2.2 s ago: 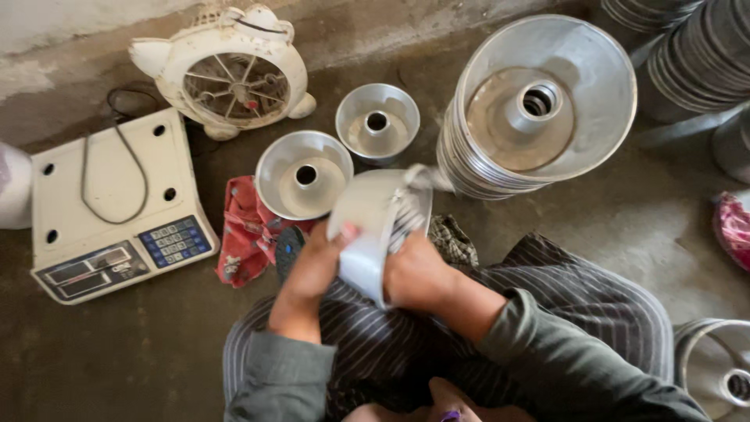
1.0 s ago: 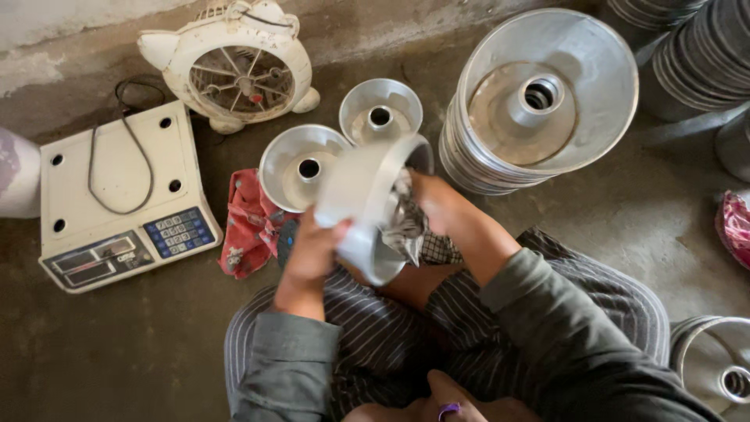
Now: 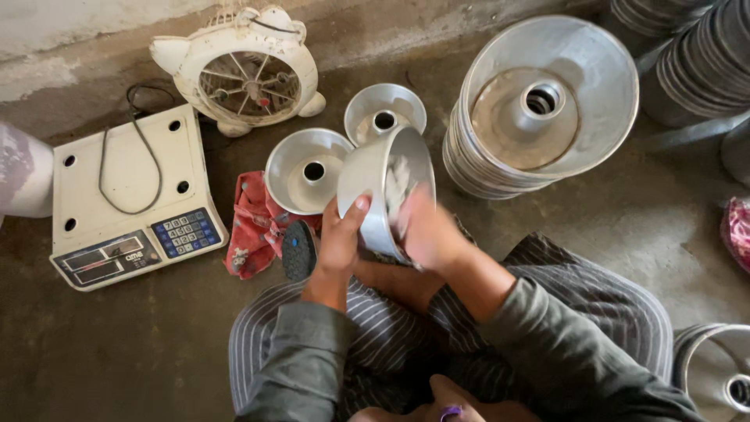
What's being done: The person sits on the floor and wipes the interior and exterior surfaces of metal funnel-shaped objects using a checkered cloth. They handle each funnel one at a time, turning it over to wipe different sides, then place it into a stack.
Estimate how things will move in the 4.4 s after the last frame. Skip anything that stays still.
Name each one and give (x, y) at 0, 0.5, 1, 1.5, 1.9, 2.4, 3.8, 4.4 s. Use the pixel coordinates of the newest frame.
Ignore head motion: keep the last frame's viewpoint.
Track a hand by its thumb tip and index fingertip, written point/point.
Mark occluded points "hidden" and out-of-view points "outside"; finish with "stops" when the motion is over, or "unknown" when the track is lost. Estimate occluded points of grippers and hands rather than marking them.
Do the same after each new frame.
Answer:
aluminium tube pan: (384, 193) (388, 178) (410, 154) (377, 159) (375, 153) (328, 172) (402, 232) (342, 173)
checkered cloth: (398, 193) (442, 227) (486, 190) (434, 244) (418, 247) (403, 251) (417, 174) (378, 187)
checkered cloth: (450, 238) (450, 238) (443, 251) (367, 250) (333, 233) (316, 209) (373, 241) (339, 229)
left hand: (359, 198)/(360, 181) (230, 183)/(214, 195) (431, 206)/(424, 180) (293, 218)/(324, 187) (332, 226)/(336, 200) (317, 191)/(321, 181) (379, 243)/(385, 242) (348, 223)/(347, 206)
right hand: (380, 231)/(376, 219) (401, 229)/(395, 205) (446, 209)/(443, 142) (449, 181)/(415, 173) (448, 178)/(395, 177) (402, 208)/(386, 217) (409, 181)/(419, 166) (370, 232)/(375, 191)

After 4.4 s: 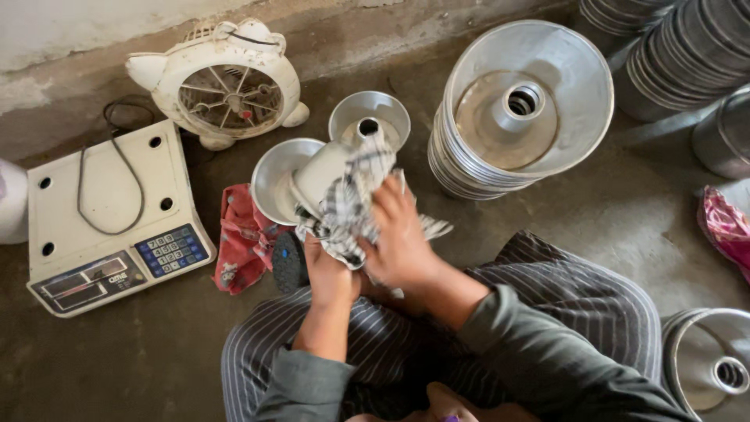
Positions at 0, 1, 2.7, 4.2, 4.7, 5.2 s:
aluminium tube pan: (328, 182) (365, 200) outside (730, 362) stops
aluminium tube pan: (279, 181) (279, 181) (279, 181) (343, 105) (387, 109) (397, 113)
checkered cloth: (366, 193) (446, 247) outside (427, 268) stops
checkered cloth: (328, 238) (335, 248) (156, 245) (337, 174) (335, 151) (336, 151)
left hand: (337, 231)/(335, 214) (343, 227)/(351, 233) (170, 220)/(133, 209) (338, 153)/(288, 102) (372, 164)/(351, 106) (374, 167)/(353, 110)
right hand: (360, 239)/(363, 198) (419, 195)/(409, 198) outside (417, 280)/(431, 260) (413, 278)/(431, 262) (411, 280)/(427, 265)

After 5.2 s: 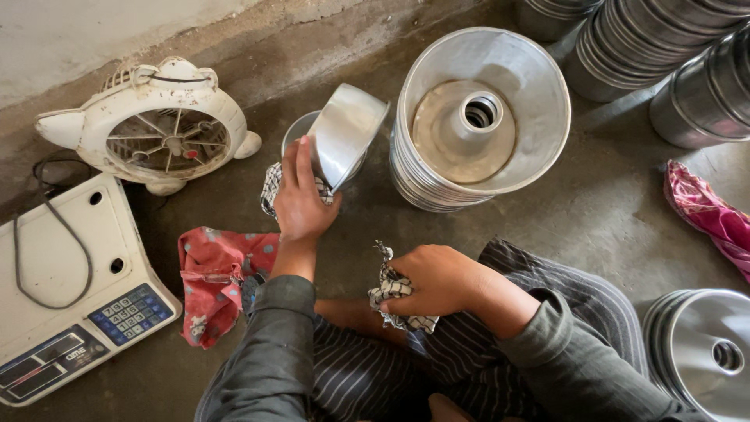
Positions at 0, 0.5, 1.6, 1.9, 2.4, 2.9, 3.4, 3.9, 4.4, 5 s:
aluminium tube pan: (347, 136) (334, 134) (376, 211) (344, 247) (343, 253) (343, 242) (335, 239) (322, 236) (347, 262) (340, 244)
checkered cloth: (402, 295) (404, 297) (353, 231) (377, 263) (380, 282) (357, 304) (359, 263) (342, 261) (375, 225) (355, 174)
checkered cloth: (285, 190) (310, 202) (368, 314) (309, 331) (306, 339) (323, 329) (314, 318) (300, 320) (317, 338) (312, 331)
left hand: (336, 190)/(301, 138) (334, 182)/(280, 137) (362, 276)/(320, 226) (298, 266)/(297, 236) (278, 272)/(312, 264) (300, 274)/(324, 261) (283, 257)/(311, 242) (266, 255)/(297, 238) (307, 275)/(328, 262) (254, 254)/(298, 233)
right hand: (386, 311)/(402, 289) (388, 311)/(408, 287) (352, 283)/(333, 249) (385, 316)/(356, 287) (361, 333)/(338, 303) (353, 327)/(333, 287) (370, 258)/(345, 238) (379, 288)/(343, 288) (341, 262)/(330, 237) (365, 220)/(354, 195)

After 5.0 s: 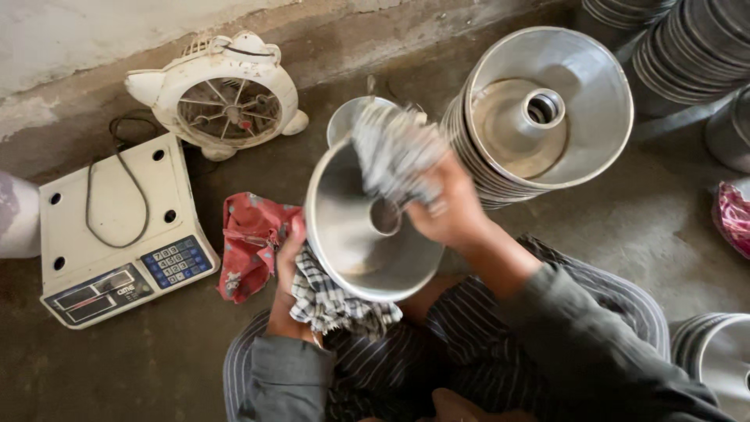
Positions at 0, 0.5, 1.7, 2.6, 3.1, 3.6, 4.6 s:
aluminium tube pan: (375, 220) (363, 208) (306, 188) (356, 199) (343, 197) (387, 227) (385, 219)
checkered cloth: (398, 155) (387, 251) (421, 195) (356, 246) (428, 203) (410, 159) (477, 284)
checkered cloth: (337, 301) (338, 299) (412, 256) stops
left hand: (297, 218)/(337, 206) (333, 238)/(350, 227) (229, 216)/(259, 184) (318, 217)/(339, 221) (276, 226)/(303, 199) (372, 237)/(375, 261) (443, 284)/(437, 275)
right hand: (402, 200)/(396, 175) (404, 212)/(393, 192) (435, 176)/(435, 180) (367, 273)/(372, 240) (419, 209)/(408, 208) (403, 179)/(397, 171) (444, 232)/(459, 221)

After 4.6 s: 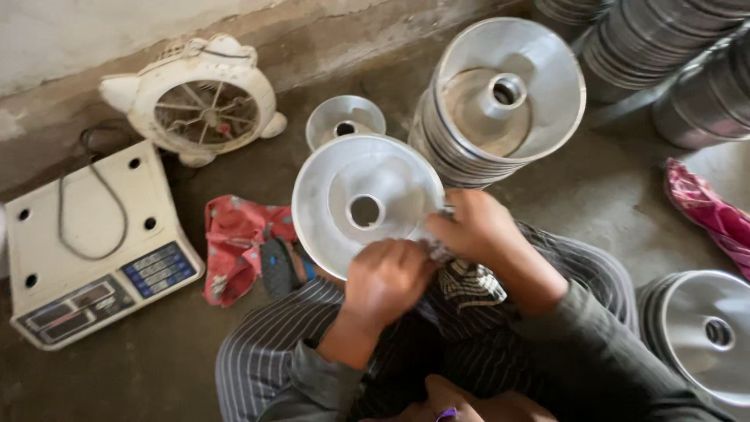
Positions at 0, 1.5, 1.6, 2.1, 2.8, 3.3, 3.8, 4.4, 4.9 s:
aluminium tube pan: (368, 207) hidden (730, 324) stops
aluminium tube pan: (509, 90) (509, 90) (509, 90) (559, 101) (587, 75) (489, 71) (454, 118) (503, 120) (502, 119)
stack of nested tube pans: (475, 147) (475, 147) (475, 147) (524, 152) (542, 143) (475, 113) (446, 166) (486, 160) (486, 163)
checkered cloth: (459, 264) (711, 148) (623, 121) (623, 156) (655, 140) (595, 135) (526, 146) (584, 128) (575, 140)
left hand: (428, 265)/(421, 256) (393, 139)/(391, 134) (392, 117)/(391, 117) (458, 108)/(481, 119) (464, 86)/(495, 82) (342, 96)/(377, 74) (384, 152)/(389, 135) (438, 133)/(425, 121) (436, 138)/(423, 108)
right hand: (425, 216)/(438, 207) outside (695, 58)/(655, 63) (654, 94)/(616, 110) (674, 96)/(657, 88) (579, 130)/(573, 110) (518, 120)/(516, 113) (559, 123)/(569, 116) (561, 128)/(566, 118)

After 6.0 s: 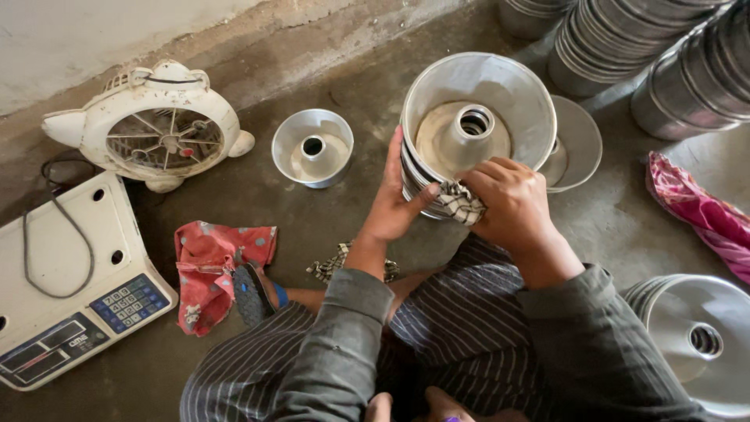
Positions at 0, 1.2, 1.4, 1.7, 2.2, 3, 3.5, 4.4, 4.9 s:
aluminium tube pan: (478, 123) (421, 126) (392, 148) (309, 189) (298, 215) (351, 242) (343, 247) (319, 257) (275, 222)
stack of nested tube pans: (451, 170) (421, 155) stops
checkered cloth: (462, 202) (538, 167) (516, 166) (483, 141) (310, 197) hidden hidden hidden (353, 203)
left hand: (437, 190)/(398, 126) (323, 199)/(284, 96) (303, 234)/(275, 113) (266, 234)/(255, 178) (256, 226)/(270, 195) (352, 289)/(342, 254) (337, 276)/(339, 254) (299, 242)/(308, 235) (196, 243)/(233, 210)
right hand: (456, 205)/(460, 185) (505, 157)/(529, 118) (475, 158)/(489, 120) (543, 99)/(506, 74) (323, 249)/(300, 228) (325, 254)/(318, 217) (316, 255)/(307, 219) (292, 292)/(284, 265) (373, 192)/(367, 173)

